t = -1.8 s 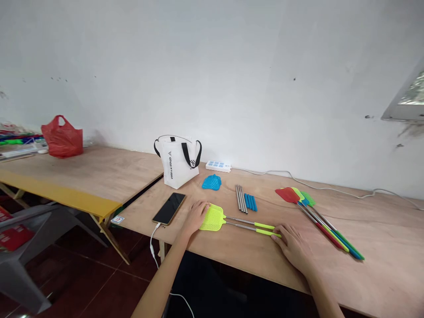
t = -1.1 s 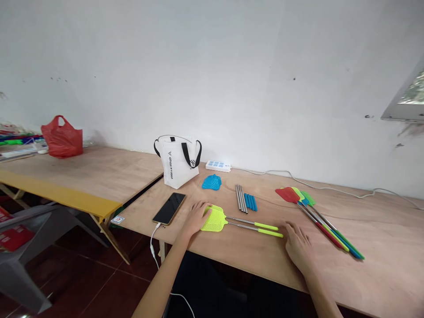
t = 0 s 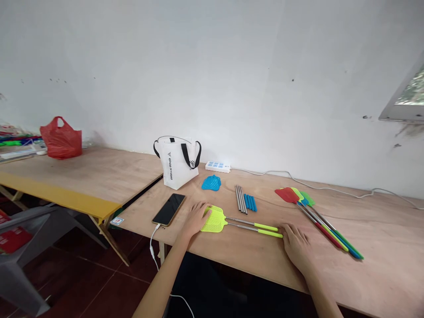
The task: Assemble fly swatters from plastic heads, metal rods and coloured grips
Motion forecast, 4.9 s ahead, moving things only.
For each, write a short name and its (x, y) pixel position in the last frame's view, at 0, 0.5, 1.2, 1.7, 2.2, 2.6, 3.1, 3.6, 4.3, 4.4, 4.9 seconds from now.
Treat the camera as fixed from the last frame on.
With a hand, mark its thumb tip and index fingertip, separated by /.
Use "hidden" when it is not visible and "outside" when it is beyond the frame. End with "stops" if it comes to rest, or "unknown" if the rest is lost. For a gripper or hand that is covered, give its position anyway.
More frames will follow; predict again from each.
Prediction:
yellow telescopic fly swatter: (240, 227) (240, 227) (239, 226) (238, 225) (240, 229) (254, 223) (252, 228) (243, 233) (240, 230) (240, 230) (250, 235)
left hand: (210, 211)/(213, 208) (210, 211)/(213, 208) (231, 226)/(228, 224) (233, 224)/(231, 227) (236, 228)/(233, 229) (222, 219)/(218, 222) (224, 222)/(220, 223) (242, 233)/(237, 234) (240, 233)/(237, 230) (238, 229)/(234, 230) (243, 235)/(239, 236)
right hand: (286, 233)/(279, 229) (286, 234)/(279, 229) (271, 236)/(267, 232) (267, 232)/(260, 229) (263, 235)/(258, 235) (299, 234)/(297, 231) (297, 239)/(298, 247) (255, 236)/(251, 237) (258, 237)/(256, 238) (259, 237)/(257, 238) (266, 241)/(263, 247)

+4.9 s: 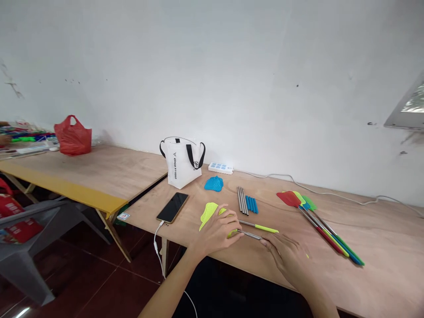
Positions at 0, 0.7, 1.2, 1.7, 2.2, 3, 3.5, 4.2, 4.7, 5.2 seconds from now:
yellow telescopic fly swatter: (250, 235) (245, 227) (258, 227) (254, 228) (259, 232) (248, 234) (253, 230) (249, 232) stops
left hand: (244, 235)/(240, 235) (229, 225)/(226, 228) (218, 218)/(213, 222) (220, 218)/(214, 222) (229, 224)/(225, 226) (247, 236)/(243, 237) (241, 231)/(238, 229) (242, 231)/(240, 230) (243, 232)/(240, 232) (243, 233)/(239, 233)
right hand: (266, 241)/(263, 247) (272, 236)/(272, 240) (312, 243)/(309, 239) (316, 243)/(316, 241) (299, 240)/(298, 244) (262, 237)/(259, 238) (266, 236)/(265, 237) (262, 237)/(261, 236) (264, 238)/(262, 239) (262, 237)/(261, 242)

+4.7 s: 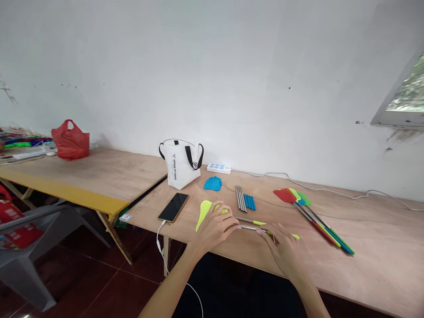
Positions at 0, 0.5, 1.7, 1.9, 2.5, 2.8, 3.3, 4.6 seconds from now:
yellow telescopic fly swatter: (246, 228) (245, 229) (245, 229) (245, 229) (252, 222) (252, 221) (255, 228) (249, 228)
left hand: (241, 227)/(239, 228) (242, 228)/(238, 229) (241, 228)/(238, 229) (241, 228)/(237, 228) (225, 216)/(222, 220) (222, 214)/(219, 218) (237, 224)/(232, 225) (243, 230)/(236, 228)
right hand: (261, 231)/(259, 233) (260, 231)/(259, 236) (258, 231)/(258, 237) (258, 230)/(259, 237) (287, 227)/(285, 231) (298, 229)/(295, 230) (283, 231)/(281, 234) (261, 230)/(259, 230)

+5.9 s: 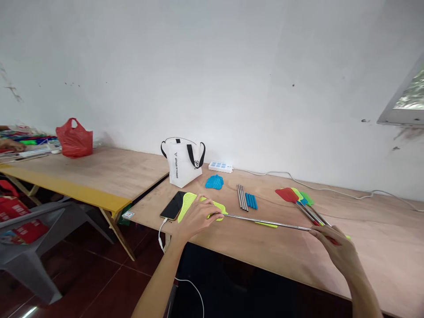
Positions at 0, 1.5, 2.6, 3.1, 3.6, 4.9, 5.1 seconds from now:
yellow telescopic fly swatter: (260, 222) (241, 226) stops
yellow telescopic fly swatter: (241, 219) (241, 219) (241, 219) (241, 219) (242, 217) (240, 210) (240, 211)
left hand: (223, 215)/(220, 219) (231, 224)/(233, 227) (209, 209)/(211, 205) (210, 209)/(211, 205) (209, 208)/(210, 203) (227, 209)/(227, 207) (226, 210)/(226, 211)
right hand: (311, 231)/(309, 229) (260, 230)/(260, 231) (277, 228)/(273, 228) (278, 230)/(273, 226) (278, 226)/(277, 225) (285, 222)/(286, 222) (285, 223)/(285, 222)

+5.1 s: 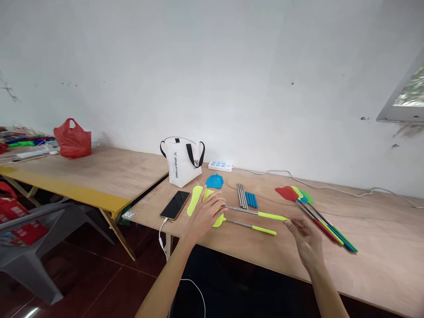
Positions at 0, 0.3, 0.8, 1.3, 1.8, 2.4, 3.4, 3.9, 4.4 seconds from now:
yellow telescopic fly swatter: (240, 210) (240, 213) (249, 226) (254, 216) (256, 219) (253, 225) (245, 232) (255, 215) (259, 229)
left hand: (227, 209)/(226, 211) (227, 211)/(228, 215) (242, 223)/(238, 227) (217, 208)/(215, 212) (219, 211)/(217, 215) (232, 217)/(230, 222) (245, 232)/(241, 235) (220, 209)/(218, 214) (221, 213)/(219, 217)
right hand: (285, 222)/(285, 220) (279, 222)/(278, 219) (258, 231)/(255, 232) (302, 228)/(293, 230) (317, 234)/(314, 232) (290, 231)/(294, 244) (253, 231)/(252, 241) (300, 225)/(295, 226) (314, 240)/(318, 259)

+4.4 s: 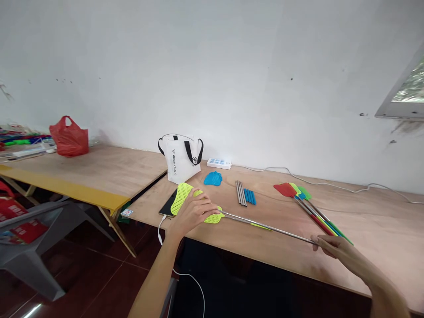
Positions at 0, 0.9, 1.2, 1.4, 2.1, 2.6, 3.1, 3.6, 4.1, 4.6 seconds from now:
yellow telescopic fly swatter: (237, 220) (237, 220) (237, 220) (237, 220) (237, 220) (237, 210) stops
yellow telescopic fly swatter: (257, 224) (251, 226) (247, 222) (244, 220) (236, 223) (236, 216) (239, 218) stops
left hand: (219, 210)/(217, 213) (247, 224)/(243, 226) (246, 223)/(242, 225) (243, 220)/(240, 222) (227, 221)/(230, 223) (218, 207)/(220, 203) (212, 207)/(214, 200) stops
right hand: (310, 235)/(315, 253) (262, 222)/(264, 231) (254, 222)/(253, 228) (253, 223)/(250, 221) (262, 228)/(262, 229) (268, 224)/(265, 218) (271, 224)/(271, 216) (269, 227)/(271, 215) stops

